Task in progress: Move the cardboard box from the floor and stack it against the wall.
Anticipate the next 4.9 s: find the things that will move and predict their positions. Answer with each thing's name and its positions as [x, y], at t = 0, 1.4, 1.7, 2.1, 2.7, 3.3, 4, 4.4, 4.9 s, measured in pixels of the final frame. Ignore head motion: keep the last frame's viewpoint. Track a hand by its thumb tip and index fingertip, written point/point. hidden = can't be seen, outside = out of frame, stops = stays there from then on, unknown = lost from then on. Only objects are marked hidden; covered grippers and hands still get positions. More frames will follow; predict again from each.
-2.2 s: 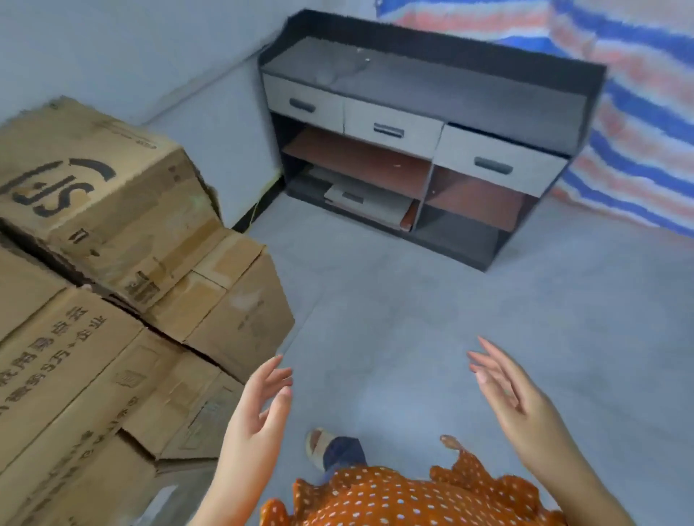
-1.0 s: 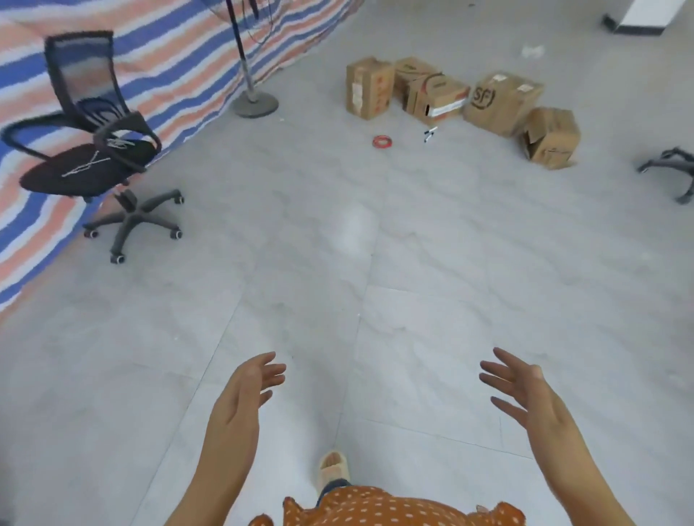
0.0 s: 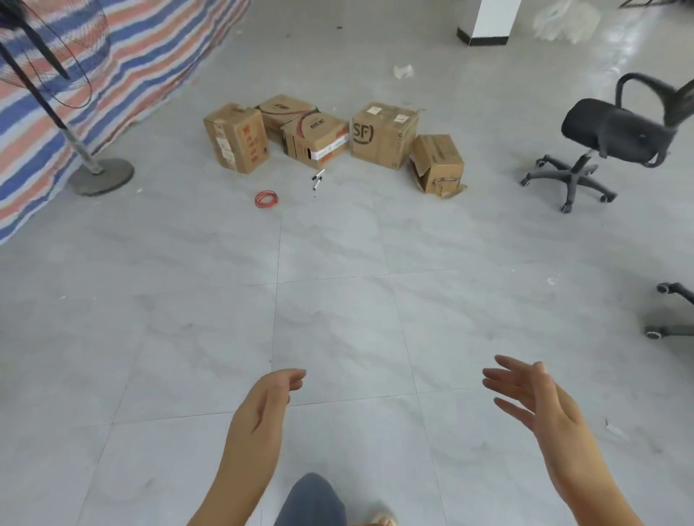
GREENER cardboard box with loose tape: [437, 165] [437, 165] [437, 165] [437, 165] [437, 165] [436, 166] [453, 117] [446, 56] [439, 32]
left hand: [276, 380]/[307, 374] [428, 96]/[438, 97] [435, 87]/[439, 93] [450, 45]/[457, 48] [450, 72]/[454, 70] [430, 159]/[425, 164] [446, 101]/[446, 101] [450, 32]/[443, 39] [464, 12]/[461, 11]
right hand: [536, 363]/[493, 360] [532, 100]/[515, 106] [533, 95]/[518, 102] [532, 56]/[518, 62] [504, 72]/[497, 79] [459, 158]/[459, 163] [476, 101]/[472, 98] [478, 37]/[474, 37] [466, 8]/[464, 2]

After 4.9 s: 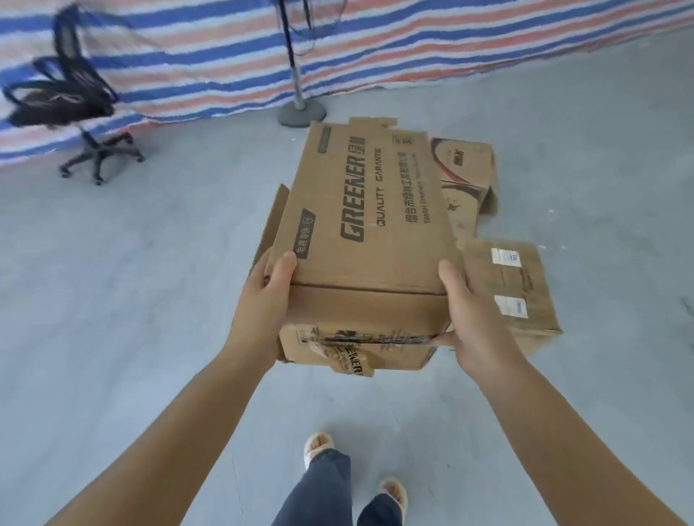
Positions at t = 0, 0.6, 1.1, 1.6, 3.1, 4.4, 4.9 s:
GREENER cardboard box with loose tape: [363, 241] [35, 416] outside outside outside hidden hidden
left hand: [289, 254]/[303, 246] outside outside unknown
right hand: [445, 258]/[444, 239] [111, 380]/[79, 369] outside outside outside unknown

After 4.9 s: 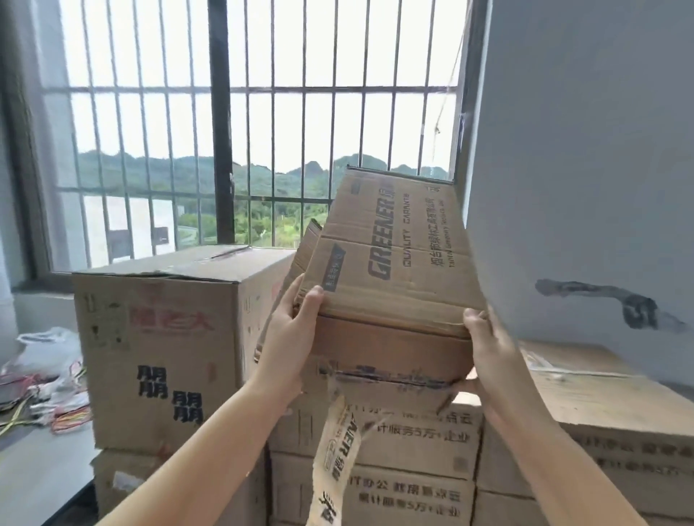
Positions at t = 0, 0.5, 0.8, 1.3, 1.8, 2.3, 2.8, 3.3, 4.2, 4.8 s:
GREENER cardboard box with loose tape: [388, 282] [339, 274] [326, 305] [320, 303] [318, 304] [318, 304] [318, 304] hidden hidden hidden
left hand: [320, 287]/[312, 272] [292, 261]/[294, 259] [285, 296]/[277, 288] [286, 305]/[272, 287] [283, 321]/[279, 296] [254, 377]/[264, 350] [316, 500]/[332, 469] outside unknown
right hand: [468, 308]/[473, 290] [382, 268]/[393, 258] [360, 299]/[366, 283] [357, 302]/[359, 286] [357, 317]/[363, 302] [391, 390]/[391, 371] outside outside unknown

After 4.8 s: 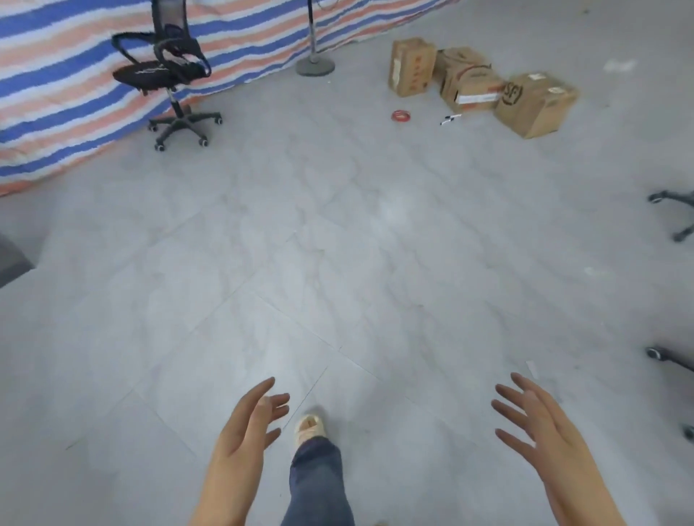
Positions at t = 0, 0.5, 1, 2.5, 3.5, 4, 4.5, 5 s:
left hand: [262, 397]/[279, 382] [329, 176]/[341, 171] [422, 124]/[432, 121] [554, 9]/[561, 7] outside outside [565, 63]/[561, 70] [542, 98]/[538, 105]
right hand: [524, 392]/[507, 373] [496, 232]/[489, 222] [567, 170]/[558, 168] [649, 24]/[642, 26] outside outside [597, 54]/[593, 58] [570, 91]/[566, 97]

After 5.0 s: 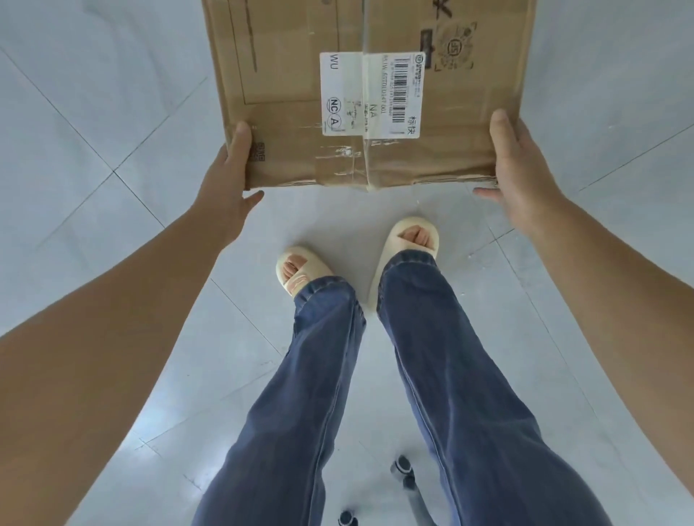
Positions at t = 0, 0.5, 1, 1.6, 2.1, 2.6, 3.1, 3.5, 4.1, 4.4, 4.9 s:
SF cardboard box with two white labels: [369, 76] [362, 3] hidden hidden hidden hidden hidden hidden hidden outside outside
left hand: [249, 126]/[250, 137] outside unknown
right hand: [491, 107]/[487, 103] outside unknown

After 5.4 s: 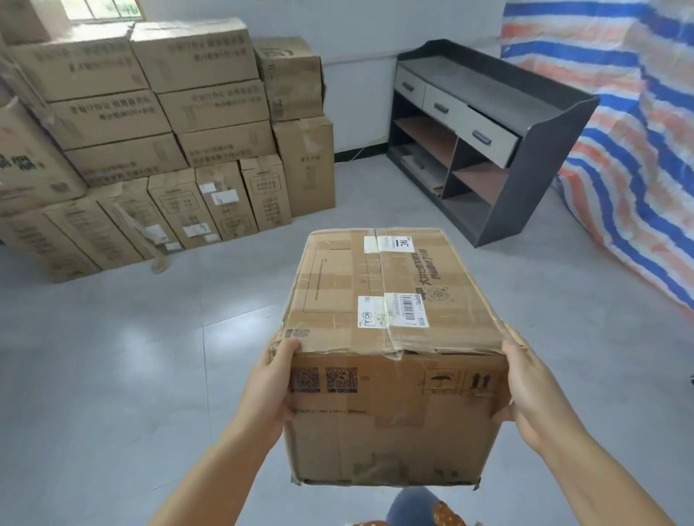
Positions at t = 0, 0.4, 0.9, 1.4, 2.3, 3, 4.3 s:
SF cardboard box with two white labels: [393, 351] [353, 208] [319, 75] outside outside outside hidden
left hand: [295, 338]/[306, 333] [287, 202]/[294, 196] [267, 74]/[271, 71] outside outside outside [303, 83]/[308, 81]
right hand: [507, 338]/[489, 313] [424, 185]/[416, 177] [371, 54]/[361, 49] outside outside outside [318, 109]/[328, 115]

